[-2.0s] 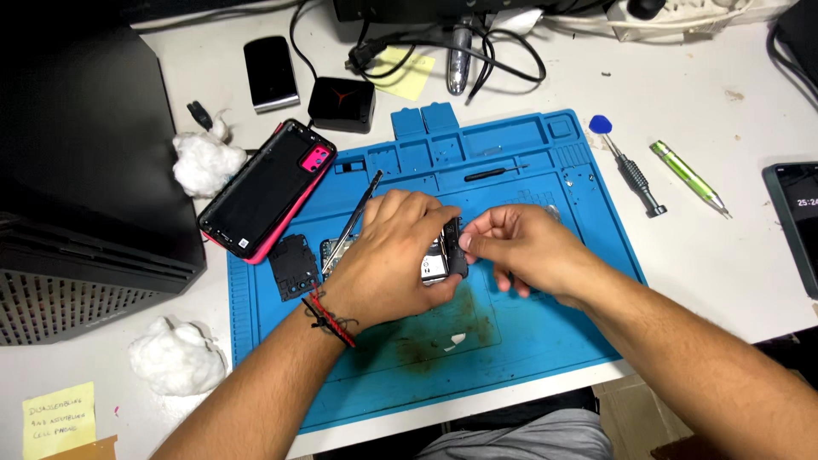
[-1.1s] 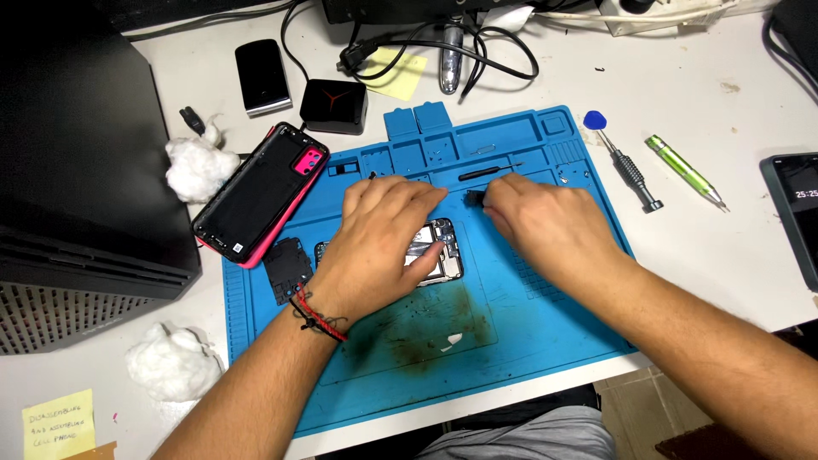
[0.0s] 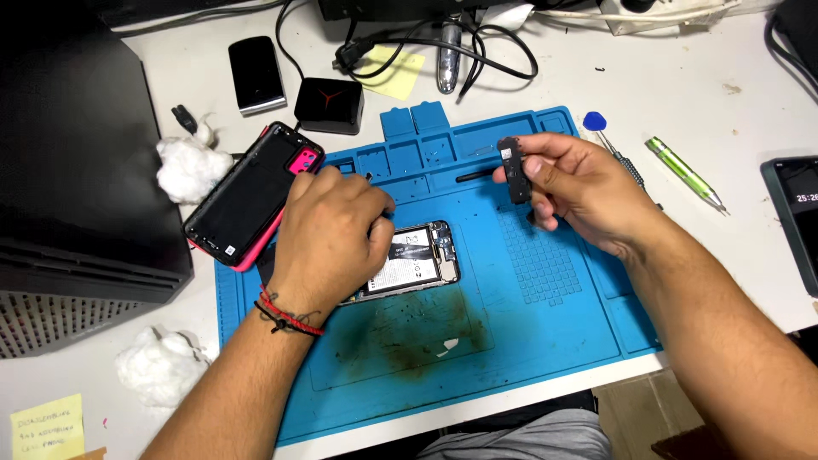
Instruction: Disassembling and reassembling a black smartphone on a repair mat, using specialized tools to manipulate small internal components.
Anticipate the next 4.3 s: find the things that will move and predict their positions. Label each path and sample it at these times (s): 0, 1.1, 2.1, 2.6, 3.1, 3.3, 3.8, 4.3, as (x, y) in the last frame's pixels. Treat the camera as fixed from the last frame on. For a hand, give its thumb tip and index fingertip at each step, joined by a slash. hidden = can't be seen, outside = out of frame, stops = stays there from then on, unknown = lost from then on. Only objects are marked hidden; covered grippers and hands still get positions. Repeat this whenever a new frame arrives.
narrow black speaker module: (515, 171) (463, 213) (441, 202) (455, 204) (451, 214) (463, 212) (465, 206) (469, 188)
metal tweezers: hidden (343, 224) (343, 226) (343, 228) hidden hidden hidden (353, 205)
left hand: (377, 214)/(387, 212) (450, 209)/(454, 199) (421, 201)/(424, 191) (439, 207)/(442, 196) (422, 209)/(436, 215) (437, 216)/(435, 229) (406, 209)/(428, 185) (355, 217)/(335, 213)
right hand: (525, 161)/(502, 144) (473, 201)/(467, 203) (499, 197)/(494, 188) (486, 199)/(484, 195) (499, 202)/(494, 191) (494, 209)/(488, 189) (490, 211)/(488, 190) (492, 198)/(492, 178)

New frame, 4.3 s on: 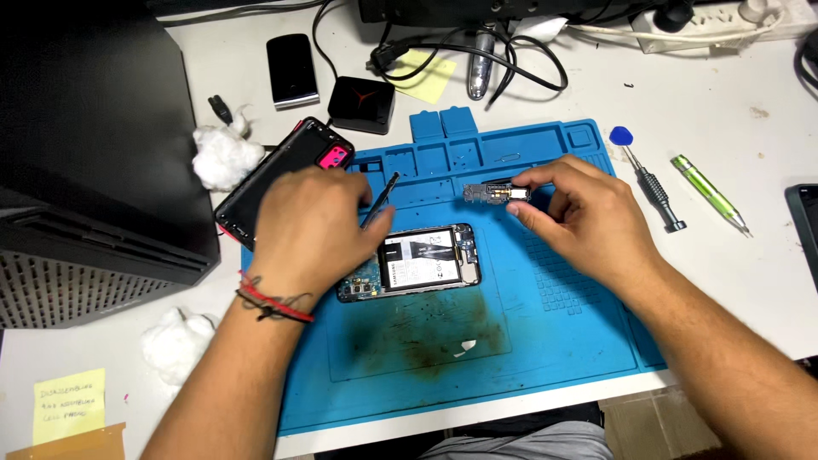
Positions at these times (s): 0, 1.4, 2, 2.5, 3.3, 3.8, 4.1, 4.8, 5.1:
narrow black speaker module: (496, 193) (376, 190) stops
metal tweezers: (380, 202) (372, 170) (378, 170) (382, 172) (404, 184) (404, 184) (410, 190) (484, 215) (530, 138)
left hand: (381, 214)/(362, 209) (371, 175)/(355, 176) (371, 180)/(360, 175) (376, 179)/(366, 174) (393, 189)/(392, 185) (396, 187)/(395, 185) (404, 193)/(405, 187) (472, 236)/(459, 223) (415, 182)/(396, 168)
right hand: (518, 205)/(519, 184) (455, 207)/(454, 202) (422, 195)/(427, 208) (523, 200)/(528, 196) (526, 198)/(522, 194) (505, 211)/(505, 217) (511, 211)/(528, 207) (494, 209)/(498, 209) (556, 133)/(554, 127)

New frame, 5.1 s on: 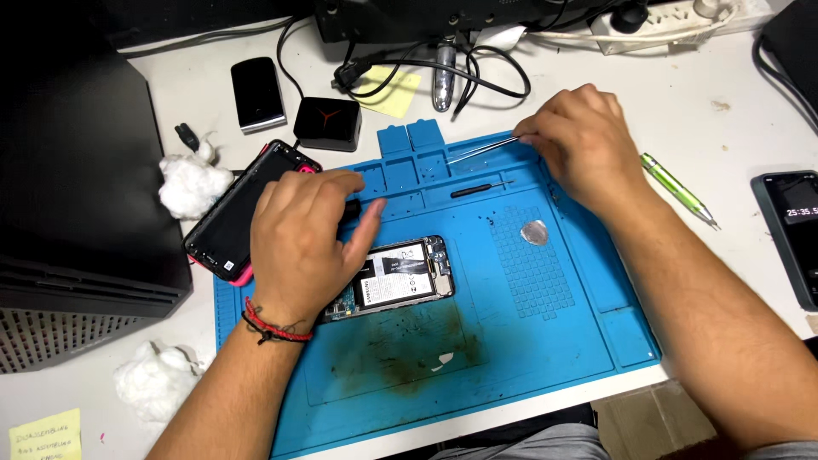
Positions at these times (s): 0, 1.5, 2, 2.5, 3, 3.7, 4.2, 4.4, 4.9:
opened black smartphone body: (382, 279) (387, 278) (402, 219) (401, 247) (407, 279) (438, 297) (440, 294) (441, 295) (435, 300)
left hand: (379, 199)/(358, 187) (404, 307)/(397, 254) (317, 223)/(355, 215) (375, 267)/(365, 225) (368, 243)/(365, 205) (401, 233)/(398, 203) (392, 241)/(396, 229) (391, 240)/(394, 226) (331, 318)/(324, 266)
right hand: (521, 138)/(518, 133) (442, 274)/(435, 251) (464, 238)/(474, 244) (470, 252)/(452, 212) (490, 296)/(445, 255) (455, 250)/(446, 232) (452, 249)/(442, 218) (456, 249)/(445, 217) (544, 316)/(520, 271)

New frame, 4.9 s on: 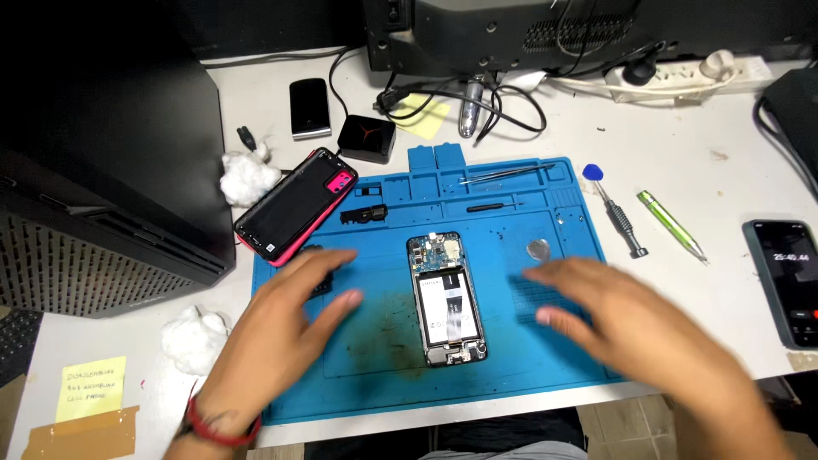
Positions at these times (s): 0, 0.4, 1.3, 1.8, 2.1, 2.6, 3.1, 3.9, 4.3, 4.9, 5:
narrow black speaker module: (364, 215) (364, 215) (364, 215) (364, 215) (364, 215) (364, 215) (364, 215) (364, 215) (365, 219) (441, 259) (448, 259)
left hand: (358, 297)/(355, 255) (217, 380)/(308, 300) (177, 284)/(267, 205) (392, 276)/(312, 192) (167, 306)/(275, 212) (377, 292)/(379, 213) (362, 211)/(338, 219) (379, 226)/(368, 220) (379, 224)/(368, 218) (435, 271)/(424, 265) (436, 270)/(425, 270)
right hand: (539, 320)/(522, 280) (529, 342)/(522, 287) (661, 216)/(562, 189) (476, 289)/(510, 192) (720, 241)/(602, 185) (539, 305)/(490, 202) (512, 202)/(506, 194) (554, 163)/(541, 204) (545, 167)/(534, 210) (445, 286)/(438, 243) (447, 275)/(439, 249)

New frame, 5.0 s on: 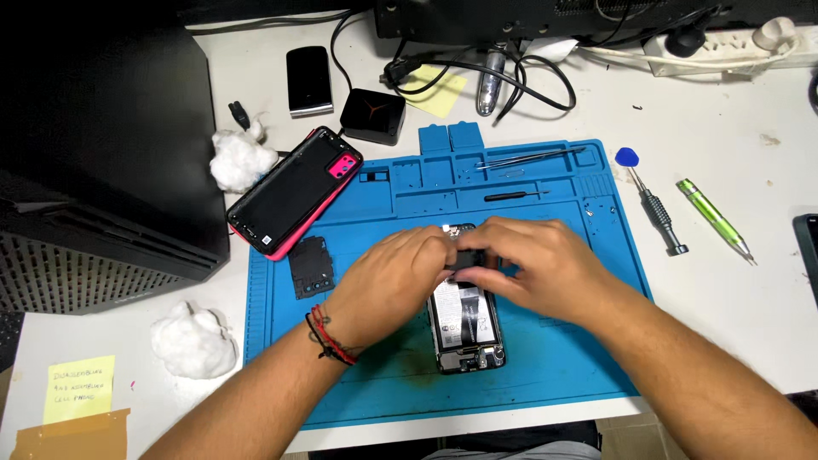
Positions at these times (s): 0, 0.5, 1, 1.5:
opened black smartphone body: (464, 300) (468, 298) (458, 298) (442, 298)
narrow black speaker module: (468, 258) (512, 188) (505, 198) (490, 228)
left hand: (452, 266)/(439, 265) (454, 394)/(472, 239) (467, 391)/(486, 279) (440, 346)/(450, 260)
right hand: (464, 273)/(456, 243) (524, 201)/(529, 175) (521, 206)/(523, 182) (510, 234)/(506, 209)

